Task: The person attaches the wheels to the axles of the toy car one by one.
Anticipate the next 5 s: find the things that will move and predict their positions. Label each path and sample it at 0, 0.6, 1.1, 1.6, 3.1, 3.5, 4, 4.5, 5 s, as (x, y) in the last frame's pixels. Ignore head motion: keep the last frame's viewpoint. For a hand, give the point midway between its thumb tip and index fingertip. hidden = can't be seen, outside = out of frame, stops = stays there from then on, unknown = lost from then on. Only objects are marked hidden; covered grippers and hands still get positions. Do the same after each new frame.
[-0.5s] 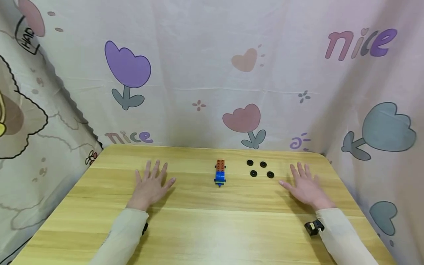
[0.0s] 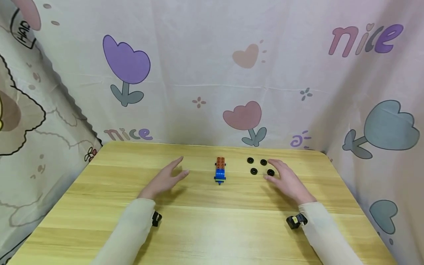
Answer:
black toy wheel: (254, 172) (254, 172) (254, 172) (254, 172) (252, 172) (250, 172) (246, 175) (241, 177) (236, 181)
left hand: (180, 164) (199, 166) (208, 168) (214, 168) (217, 168) (219, 170) (220, 174) stops
right hand: (264, 168) (251, 170) (248, 170) (248, 170) (246, 173) (244, 173) (240, 176) (235, 179) (229, 184)

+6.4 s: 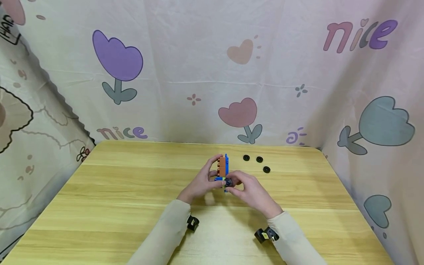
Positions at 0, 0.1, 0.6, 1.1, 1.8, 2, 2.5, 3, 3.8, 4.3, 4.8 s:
right hand: (221, 185) (222, 183) (224, 183) (225, 183) (230, 180) (234, 180) (248, 177) (260, 172) stops

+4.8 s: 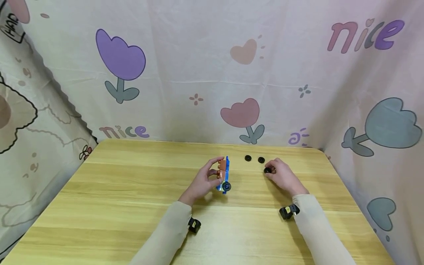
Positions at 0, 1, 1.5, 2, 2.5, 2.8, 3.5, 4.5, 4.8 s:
black toy wheel: (268, 170) (261, 168) (257, 167) (251, 168) (246, 169) (241, 169) (238, 169) (232, 169) (230, 169)
right hand: (263, 171) (256, 169) (251, 169) (246, 170) (241, 171) (236, 171) (233, 172) (227, 172) (226, 172)

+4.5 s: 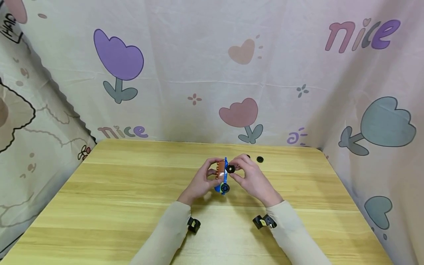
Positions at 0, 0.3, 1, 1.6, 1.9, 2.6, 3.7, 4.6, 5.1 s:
black toy wheel: (225, 188) (226, 188) (226, 189) (224, 190) (223, 189) (223, 190) (225, 183) (228, 176) (229, 168)
black toy wheel: (231, 169) (228, 168) (227, 169) (224, 169) (224, 168) (225, 169) (221, 161) (222, 157) (220, 157)
right hand: (226, 171) (224, 171) (223, 171) (222, 168) (222, 168) (222, 169) (221, 181) (223, 179) (227, 173)

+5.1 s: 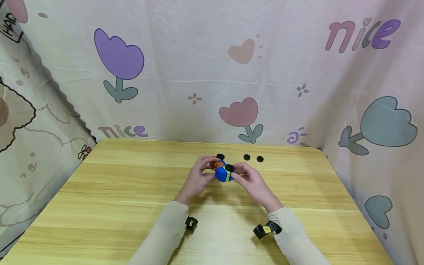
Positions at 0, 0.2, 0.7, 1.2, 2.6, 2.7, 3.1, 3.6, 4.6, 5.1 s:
right hand: (227, 172) (229, 170) (230, 168) (231, 168) (231, 170) (235, 170) (254, 166) (260, 160) (256, 160) (256, 161)

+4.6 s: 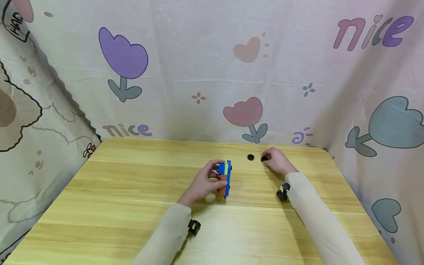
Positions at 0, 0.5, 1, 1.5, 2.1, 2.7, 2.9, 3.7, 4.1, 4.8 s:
black toy wheel: (264, 158) (266, 160) (264, 162) (263, 166) (258, 169) (251, 171) (248, 171) (234, 172) (232, 172) (231, 173)
right hand: (260, 160) (261, 161) (259, 163) (259, 167) (253, 170) (247, 173) (244, 173) (230, 174) (228, 174) (227, 172)

